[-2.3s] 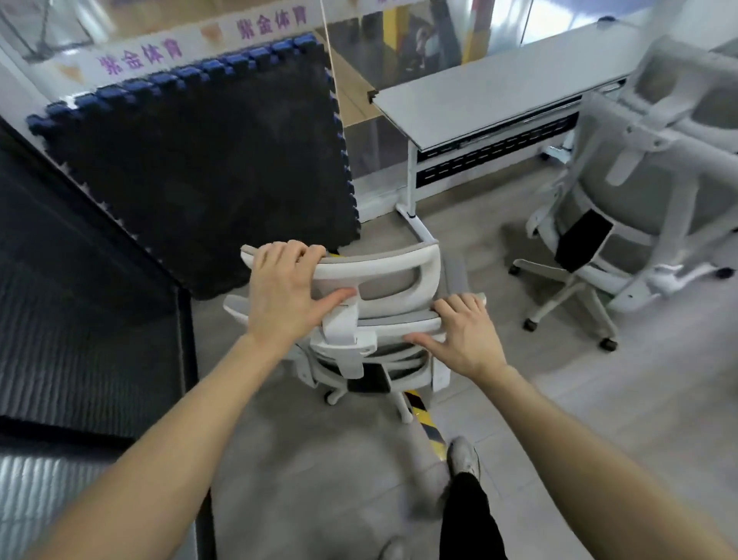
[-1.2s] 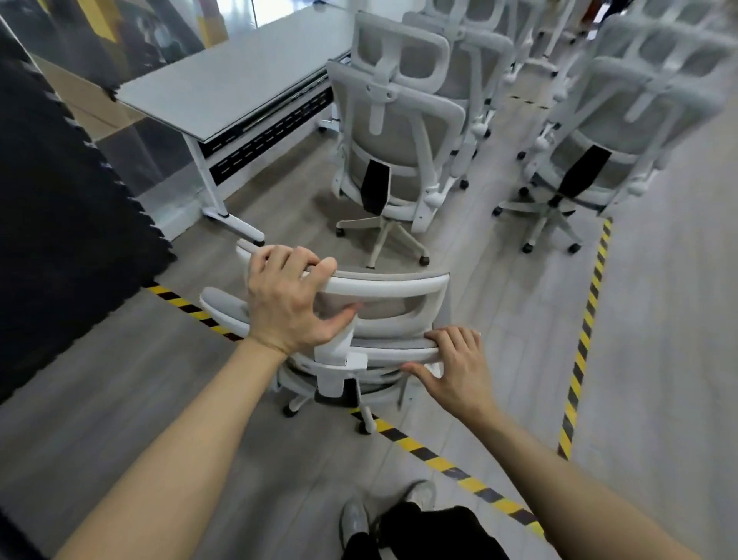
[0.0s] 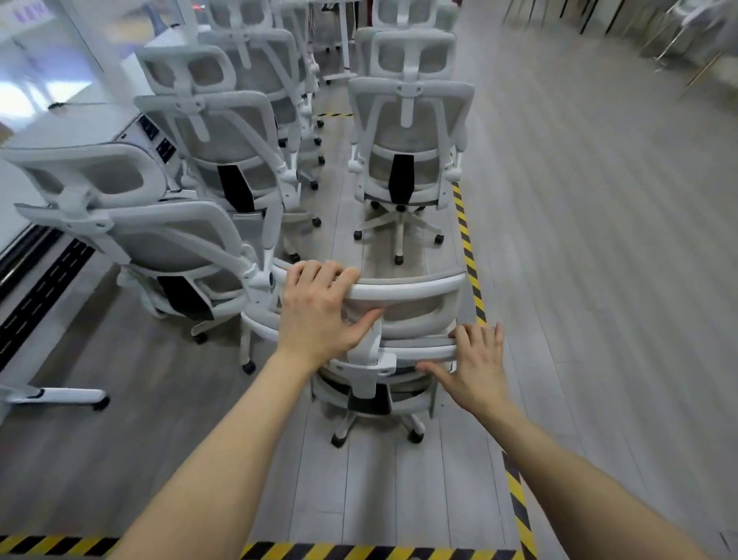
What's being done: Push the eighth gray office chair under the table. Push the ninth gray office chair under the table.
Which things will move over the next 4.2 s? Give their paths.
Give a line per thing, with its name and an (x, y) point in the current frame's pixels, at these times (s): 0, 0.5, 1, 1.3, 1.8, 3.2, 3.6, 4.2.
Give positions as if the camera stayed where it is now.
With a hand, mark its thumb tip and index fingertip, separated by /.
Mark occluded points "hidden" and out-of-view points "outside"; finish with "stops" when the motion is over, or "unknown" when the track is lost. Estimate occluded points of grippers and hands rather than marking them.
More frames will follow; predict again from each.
gray office chair with white frame: (371, 349) (409, 275) (428, 228) (430, 220) (434, 219) (315, 147) stops
gray office chair with white frame: (161, 248) (161, 248) (161, 248) (161, 248) (161, 248) (177, 238) (185, 243) (183, 251)
left hand: (378, 306)/(351, 281) (418, 229)/(402, 201) (439, 183)/(426, 160) (442, 175)/(428, 153) (449, 173)/(433, 150) (110, 159)/(83, 161) (135, 168)/(100, 174) (139, 189)/(100, 184)
right hand: (420, 358)/(454, 344) (452, 276)/(480, 268) (468, 229)/(492, 219) (468, 217)/(493, 211) (471, 219)/(492, 209) (170, 218)/(191, 215) (203, 217)/(211, 214) (208, 206)/(221, 191)

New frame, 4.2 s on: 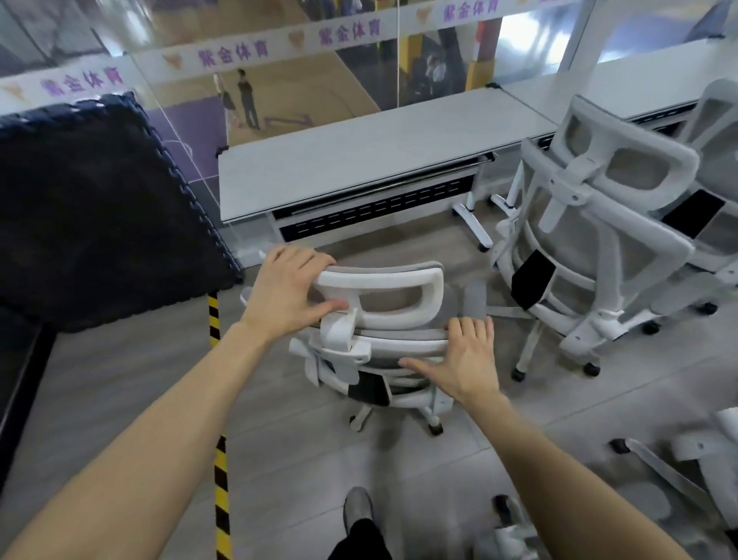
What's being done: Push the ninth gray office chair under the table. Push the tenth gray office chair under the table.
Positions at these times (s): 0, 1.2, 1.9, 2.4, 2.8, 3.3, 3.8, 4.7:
gray office chair with white frame: (367, 341) (325, 263) (333, 255) (338, 259) (338, 256) (338, 254) (401, 229) (401, 229)
gray office chair with white frame: (588, 254) (588, 254) (588, 254) (588, 254) (588, 254) (588, 254) (588, 254) (571, 244)
left hand: (347, 301)/(329, 265) (313, 204)/(289, 188) (325, 200)/(301, 185) (334, 203)/(310, 190) (332, 202)/(308, 190) (334, 198)/(308, 186) (393, 161)/(378, 155) (618, 146)/(594, 131)
right hand: (404, 358)/(450, 340) (363, 240)/(391, 227) (373, 234)/(396, 219) (382, 239)/(404, 220) (381, 237)/(401, 219) (380, 237)/(401, 219) (409, 209)/(422, 202) (609, 220)/(636, 238)

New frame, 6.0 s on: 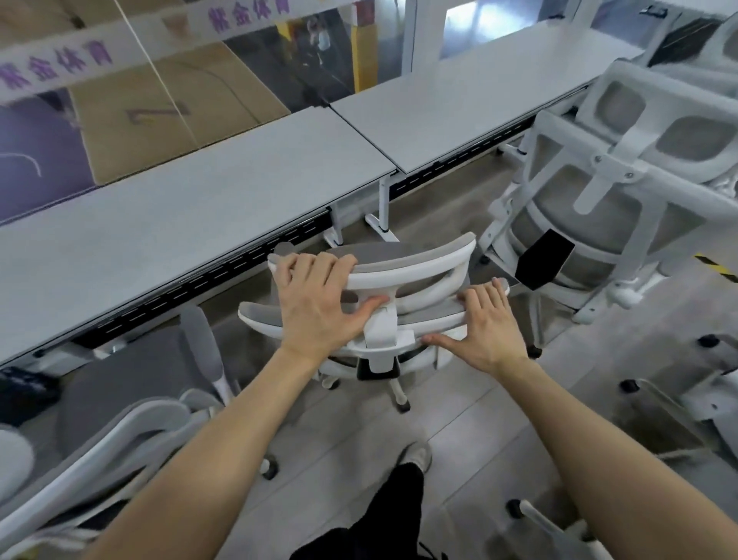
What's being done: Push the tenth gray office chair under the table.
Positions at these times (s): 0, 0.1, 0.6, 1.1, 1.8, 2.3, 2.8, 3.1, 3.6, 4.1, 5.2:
gray office chair with white frame: (378, 323) (376, 317) (380, 301) (401, 295) (396, 305) (371, 305) (370, 297) (372, 300) (371, 304) (379, 310) (374, 300)
left hand: (381, 285)/(342, 264) (379, 276)/(340, 258) (406, 251)/(372, 238) (436, 238)/(394, 244) (422, 287)/(391, 279) (389, 270)/(355, 259) (395, 257)/(359, 250) (401, 257)/(363, 251) (400, 266)/(366, 256) (412, 271)/(377, 263) (418, 259)/(381, 227)
right hand: (425, 334)/(462, 301) (424, 325)/(458, 291) (445, 297)/(469, 262) (461, 282)/(475, 252) (461, 289)/(470, 259) (432, 284)/(445, 257) (435, 275)/(446, 248) (438, 275)/(448, 248) (440, 280)/(451, 250) (449, 288)/(464, 258) (458, 241)/(465, 228)

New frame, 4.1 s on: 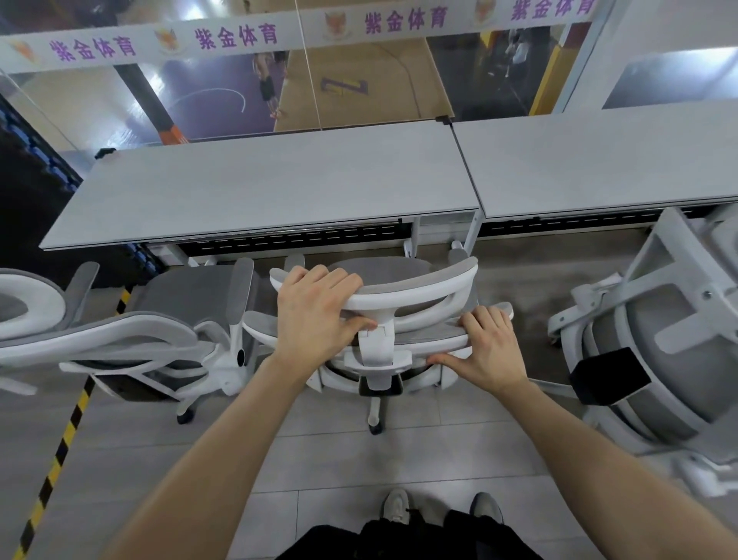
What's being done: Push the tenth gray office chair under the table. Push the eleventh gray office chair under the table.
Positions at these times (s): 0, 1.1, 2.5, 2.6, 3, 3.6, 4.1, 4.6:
gray office chair with white frame: (121, 337) (121, 337) (64, 344) (64, 344) (50, 340) (154, 338) stops
gray office chair with white frame: (378, 337) (381, 326) (420, 314) (421, 313) (412, 310) (385, 322) stops
gray office chair with white frame: (663, 335) (663, 335) (663, 335) (663, 335) (663, 335) (663, 335) (663, 335) outside
left hand: (380, 318)/(346, 295) (389, 310)/(367, 263) (147, 330)/(162, 308) (147, 329)/(163, 307) (173, 310)/(177, 298) (379, 192)/(376, 182) outside/(722, 227) outside
right hand: (430, 353)/(467, 331) (454, 311)/(475, 301) (281, 326)/(276, 314) (283, 327)/(278, 316) (231, 322)/(244, 309) (471, 232)/(484, 234) outside outside

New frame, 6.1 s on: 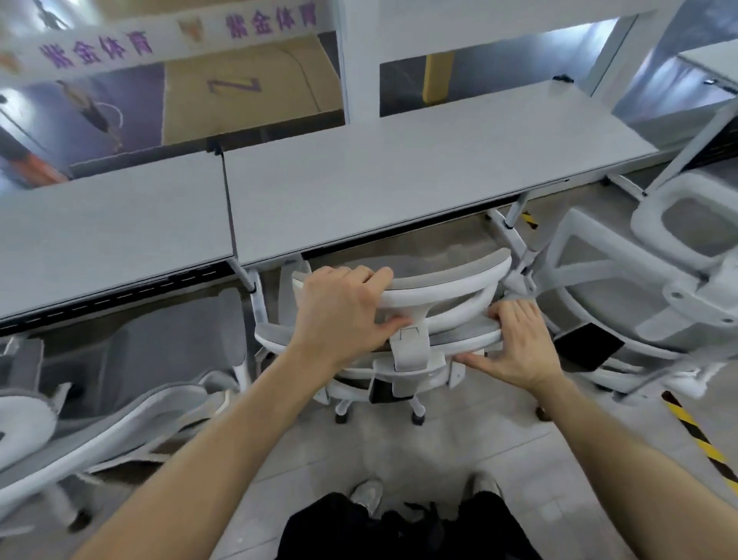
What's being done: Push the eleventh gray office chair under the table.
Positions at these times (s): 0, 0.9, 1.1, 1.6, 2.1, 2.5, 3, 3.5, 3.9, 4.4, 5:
gray office chair with white frame: (398, 341) (404, 338) (403, 338) (398, 334) (396, 332) (392, 328) (368, 325) stops
gray office chair with white frame: (640, 294) (640, 294) (640, 294) (640, 294) (640, 294) (640, 294) (640, 294) (643, 306) (638, 301) (645, 274) (649, 276)
left hand: (406, 315)/(375, 283) (434, 321)/(402, 287) (434, 316)/(402, 284) (431, 308)/(398, 276) (430, 310)/(397, 276) (451, 287)/(428, 250) (634, 261)/(627, 226) outside outside/(725, 230) outside outside
right hand: (456, 354)/(493, 324) (482, 335)/(501, 302) (480, 331)/(501, 299) (477, 323)/(497, 292) (475, 325)/(496, 296) (484, 324)/(492, 290) (678, 338)/(694, 336) outside outside outside outside

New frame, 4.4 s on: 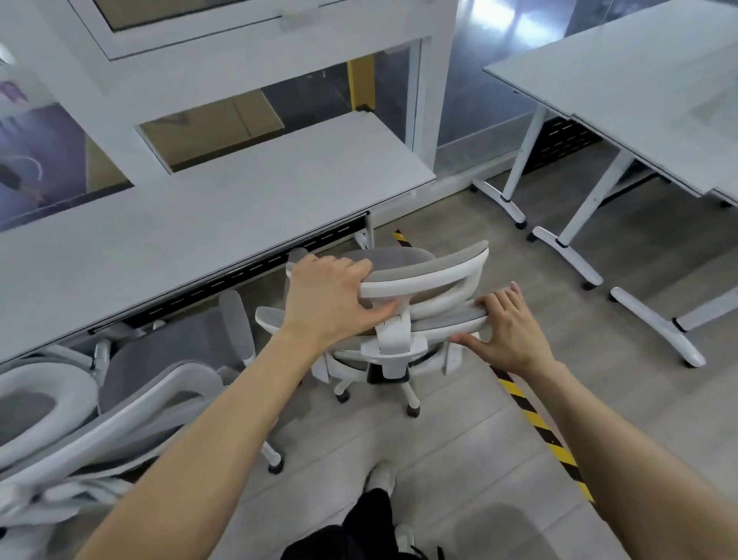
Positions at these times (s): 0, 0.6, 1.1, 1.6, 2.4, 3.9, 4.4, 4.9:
gray office chair with white frame: (390, 323) (395, 325) (401, 325) (405, 327) (394, 298) (406, 306) stops
left hand: (397, 294)/(358, 288) (426, 280)/(391, 279) (450, 294)/(422, 279) (448, 302)/(416, 299) (432, 256)/(404, 252) (455, 263)/(424, 264) (456, 264)/(421, 260) (453, 281)/(423, 240)
right hand: (453, 334)/(481, 306) (470, 325)/(489, 290) (491, 324)/(498, 286) (490, 320)/(501, 286) (471, 276)/(477, 245) (487, 285)/(494, 253) (488, 284)/(493, 251) (497, 282)/(497, 254)

